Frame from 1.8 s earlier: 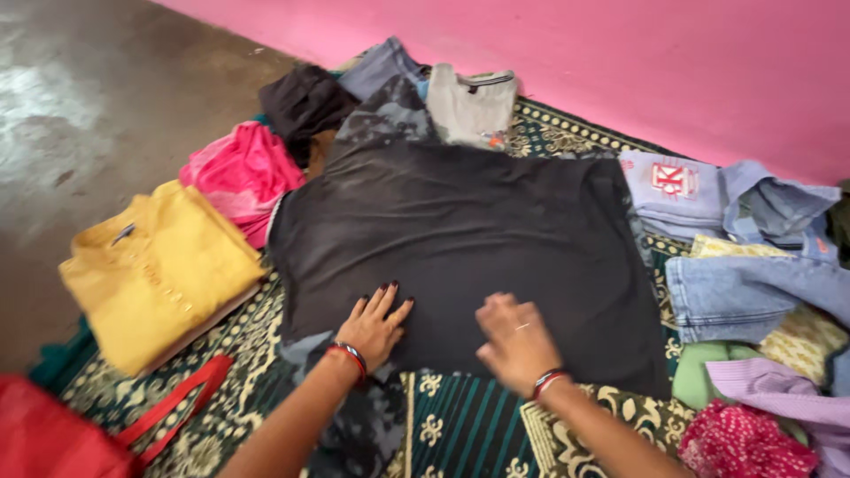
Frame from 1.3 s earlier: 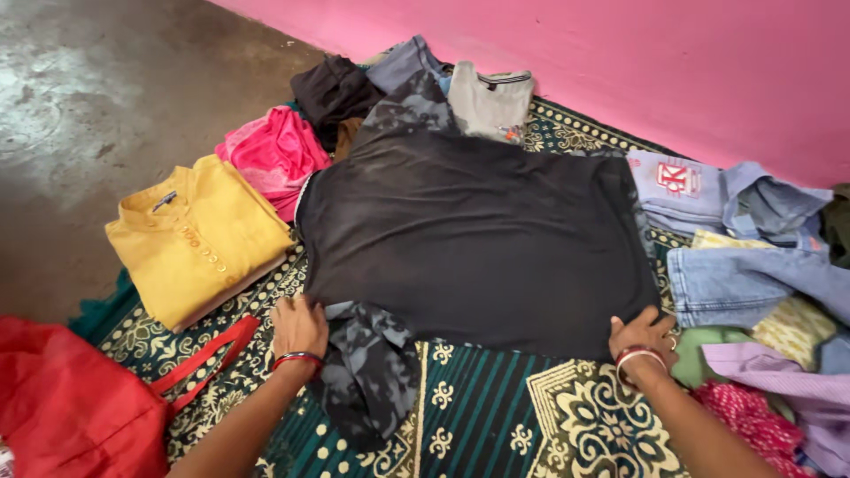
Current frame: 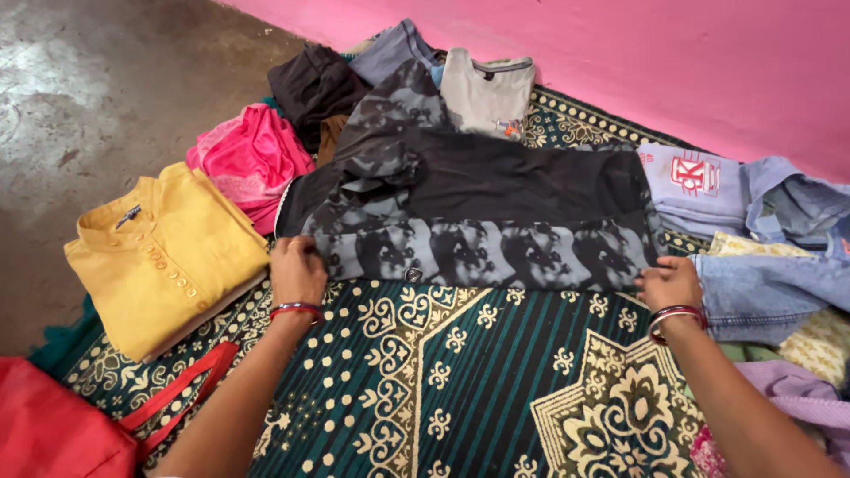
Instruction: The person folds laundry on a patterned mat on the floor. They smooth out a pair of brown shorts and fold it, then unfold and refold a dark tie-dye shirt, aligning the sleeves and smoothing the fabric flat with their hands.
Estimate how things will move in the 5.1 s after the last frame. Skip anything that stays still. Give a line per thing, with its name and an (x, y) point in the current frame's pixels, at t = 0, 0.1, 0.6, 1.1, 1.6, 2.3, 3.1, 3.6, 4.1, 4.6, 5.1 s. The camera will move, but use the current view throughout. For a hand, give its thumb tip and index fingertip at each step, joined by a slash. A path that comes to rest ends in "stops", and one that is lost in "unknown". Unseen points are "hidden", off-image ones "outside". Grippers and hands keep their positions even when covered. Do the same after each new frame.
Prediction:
dark tie-dye long-sleeve shirt: (467, 212) (468, 210) (470, 215) (456, 265) (450, 310) (454, 300) (471, 304) (471, 308) (470, 305) (471, 301) (467, 295)
left hand: (312, 258)/(308, 249) (294, 273)/(282, 259) (316, 256)/(315, 259) (280, 318)/(279, 310) (323, 322)/(321, 318) (339, 261)/(320, 241) (338, 228)/(333, 218) (427, 341)/(416, 347) (340, 225)/(322, 221) (343, 212)/(325, 209) (332, 196)/(325, 196)
right hand: (647, 266)/(665, 258) (649, 275)/(672, 265) (623, 283)/(616, 286) (634, 350)/(654, 335) (551, 337)/(557, 320) (622, 296)/(657, 307) (617, 236)/(642, 231) (614, 251)/(634, 232) (614, 238)/(635, 237) (616, 224)/(630, 230) (635, 206)/(642, 205)

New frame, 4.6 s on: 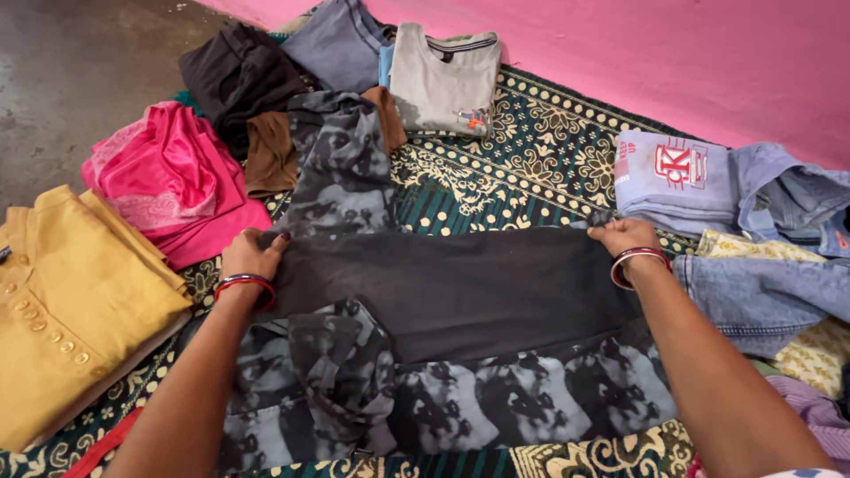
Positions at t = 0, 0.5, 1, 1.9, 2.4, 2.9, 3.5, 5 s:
left hand: (282, 237)/(260, 235) (263, 226)/(255, 224) (263, 230)/(255, 230) (261, 231)/(253, 229) (385, 311)/(375, 266) (405, 373)/(403, 332) (460, 380)/(445, 319) (445, 475)/(458, 440)
right hand: (593, 231)/(608, 237) (614, 214)/(622, 213) (624, 213)/(630, 206) (632, 215)/(656, 191) (462, 316)/(452, 276) (475, 389)/(473, 337) (626, 317)/(664, 288) (568, 350)/(590, 317)

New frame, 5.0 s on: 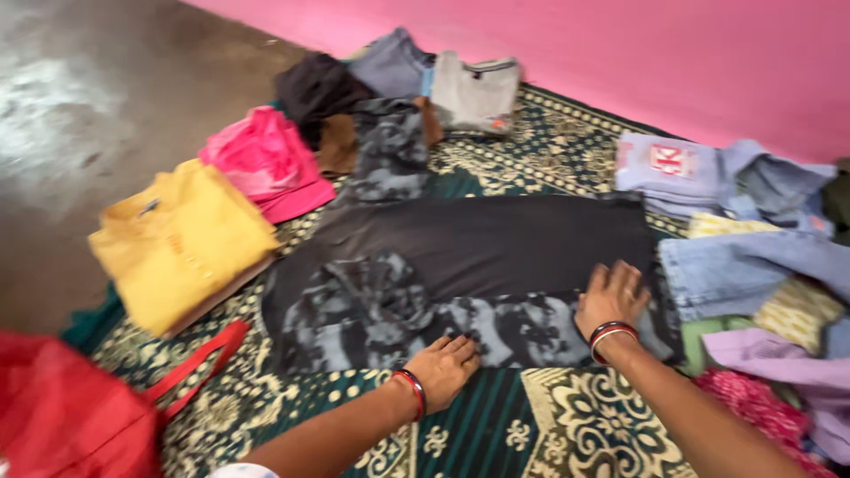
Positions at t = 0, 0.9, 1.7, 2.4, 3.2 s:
left hand: (463, 379)/(475, 355) (357, 350)/(321, 317) (376, 337)/(349, 308) (362, 322)/(347, 297) (353, 319)/(353, 307)
right hand: (566, 286)/(584, 261) (536, 255)/(527, 250) (563, 201)/(565, 204) (596, 257)/(607, 249) (595, 276)/(603, 263)

